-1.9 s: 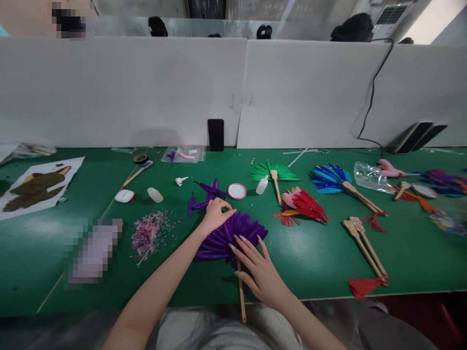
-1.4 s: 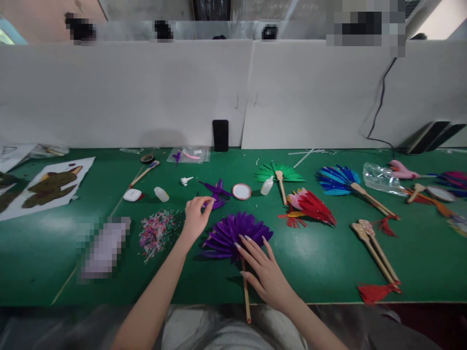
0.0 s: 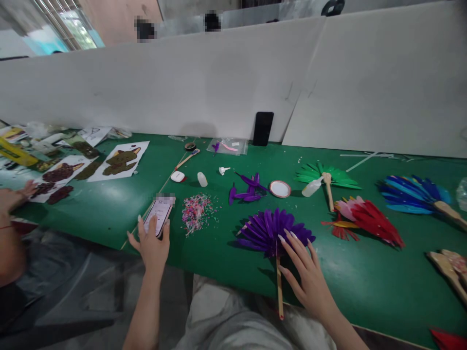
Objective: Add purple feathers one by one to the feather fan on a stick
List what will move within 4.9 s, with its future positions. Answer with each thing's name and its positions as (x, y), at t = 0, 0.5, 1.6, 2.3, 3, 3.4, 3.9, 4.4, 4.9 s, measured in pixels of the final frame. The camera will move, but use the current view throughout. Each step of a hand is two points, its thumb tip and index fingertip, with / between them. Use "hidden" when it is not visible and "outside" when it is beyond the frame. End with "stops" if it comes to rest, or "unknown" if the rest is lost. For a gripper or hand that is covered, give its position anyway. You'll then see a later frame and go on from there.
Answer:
purple feather: hidden hidden hidden hidden hidden hidden hidden (261, 184) (287, 168)
left hand: (167, 223)/(157, 216) (186, 225)/(177, 212) (241, 216)/(240, 201) (240, 216)/(240, 202) (287, 281)/(299, 255) (287, 276)/(298, 249) (263, 220)/(267, 206) (265, 187)/(271, 187) (288, 165)/(284, 166)
right hand: (282, 266)/(281, 241) (280, 274)/(276, 248) (280, 271)/(274, 243) (277, 272)/(273, 242) (315, 242)/(311, 223) (315, 243)/(312, 225) (313, 243)/(311, 225) (324, 241)/(320, 228) (333, 239)/(326, 225)

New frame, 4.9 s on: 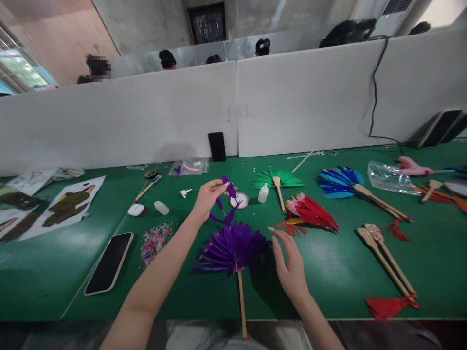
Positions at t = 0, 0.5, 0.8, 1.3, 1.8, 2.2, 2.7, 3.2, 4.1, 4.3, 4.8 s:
purple feather: (229, 187) (203, 185) (161, 197) (195, 206) (238, 219) (284, 232) (265, 240) (251, 242) (245, 247) (246, 246) (248, 242)
left hand: (228, 184)/(228, 184) (202, 180)/(202, 180) (156, 193)/(157, 189) (188, 202)/(188, 198) (224, 223)/(226, 220) (232, 223)/(236, 237) (248, 250)/(244, 268) (210, 255)/(212, 252) (209, 262)/(216, 258) stops
right hand: (275, 244)/(270, 231) (218, 201)/(219, 210) (206, 203)/(211, 189) (204, 207)/(201, 211) (224, 232)/(231, 242) (262, 229)/(245, 218) (259, 242)/(251, 240) (251, 234)/(250, 235) (245, 240)/(243, 240) (245, 238)/(244, 239) (245, 238)/(247, 224)

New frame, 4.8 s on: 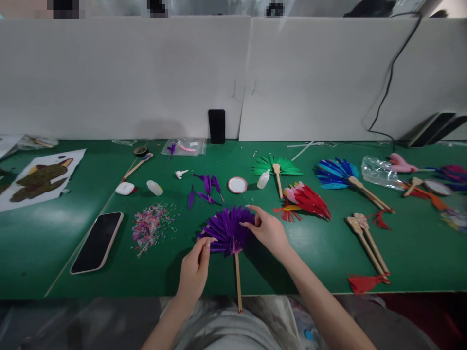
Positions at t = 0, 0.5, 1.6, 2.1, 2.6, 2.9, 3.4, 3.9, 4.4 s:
purple feather: (206, 197) (206, 197) (206, 197) (206, 197) (202, 201) (202, 199) (216, 212) (227, 235) (219, 235)
left hand: (209, 244)/(214, 239) (206, 244)/(211, 239) (202, 202)/(203, 202) (205, 203)/(203, 203) (209, 203)/(202, 202) (211, 200)/(206, 204) (213, 211)/(202, 228) (214, 221)/(214, 237) (227, 225)/(221, 236)
right hand: (244, 222)/(246, 209) (251, 214)/(253, 205) (270, 221)/(265, 222) (267, 222)/(265, 223) (268, 224)/(265, 223) (268, 224)/(264, 223) (271, 225)/(264, 222) (254, 252)/(241, 256) (239, 260)/(232, 277)

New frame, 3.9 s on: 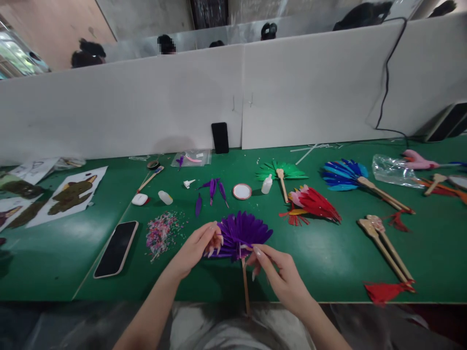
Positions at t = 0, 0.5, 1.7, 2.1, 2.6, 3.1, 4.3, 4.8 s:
purple feather: (225, 233) (217, 233) (227, 220) (230, 219) (231, 218) (232, 220) hidden hidden
left hand: (217, 225)/(219, 240) (229, 228)/(225, 239) (240, 218)/(230, 222) (243, 221)/(232, 222) (242, 219)/(234, 219) (242, 221)/(234, 220) (207, 209)/(210, 214) (202, 210)/(207, 214)
right hand: (256, 253)/(245, 259) (242, 262)/(237, 279) (242, 272)/(235, 252) (239, 273)/(234, 246) (237, 280)/(233, 246) (237, 279)/(233, 245) (237, 277)/(238, 239) (236, 274)/(236, 240)

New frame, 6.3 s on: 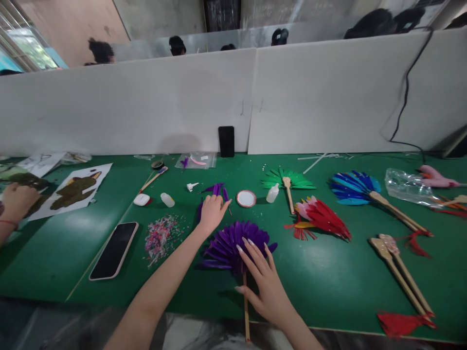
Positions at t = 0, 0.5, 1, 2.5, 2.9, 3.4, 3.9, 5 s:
purple feather: (225, 195) (223, 193) (230, 206) (187, 236) (179, 276) (190, 310) (174, 302) (177, 303)
left hand: (228, 202)/(223, 205) (233, 204)/(230, 197) (230, 210)/(224, 227) (209, 236)/(201, 250) (209, 255)/(204, 282) (217, 278)/(218, 297) (204, 269)/(205, 293) (205, 272)/(208, 289)
right hand: (238, 285)/(239, 250) (241, 282)/(242, 249) (242, 258)/(236, 248) (224, 271)/(223, 276) (241, 256)/(232, 262) (245, 250)/(237, 262) (235, 255)/(229, 257) (234, 263)/(233, 265)

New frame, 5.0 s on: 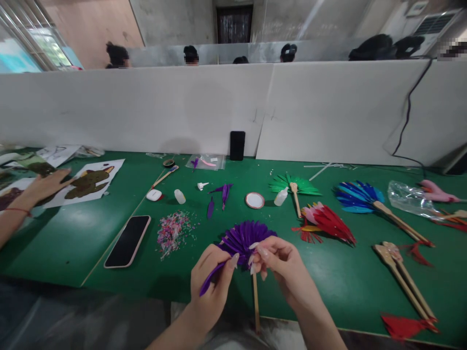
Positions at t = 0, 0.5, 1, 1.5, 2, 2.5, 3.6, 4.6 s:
purple feather: (213, 276) (208, 270) (211, 266) (211, 267) (208, 269) (207, 269) (206, 283) (175, 258)
left hand: (229, 257)/(234, 271) (228, 253)/(227, 276) (232, 253)/(229, 274) (231, 253)/(229, 273) (228, 255)/(228, 274) (227, 255)/(228, 275) (227, 266)/(233, 275) (197, 238)/(195, 259)
right hand: (258, 248)/(255, 253) (259, 255)/(257, 256) (262, 263)/(262, 261) (263, 267)/(264, 261) (259, 263)/(260, 260) (261, 262)/(259, 260) (262, 265)/(266, 267) (238, 245)/(240, 255)

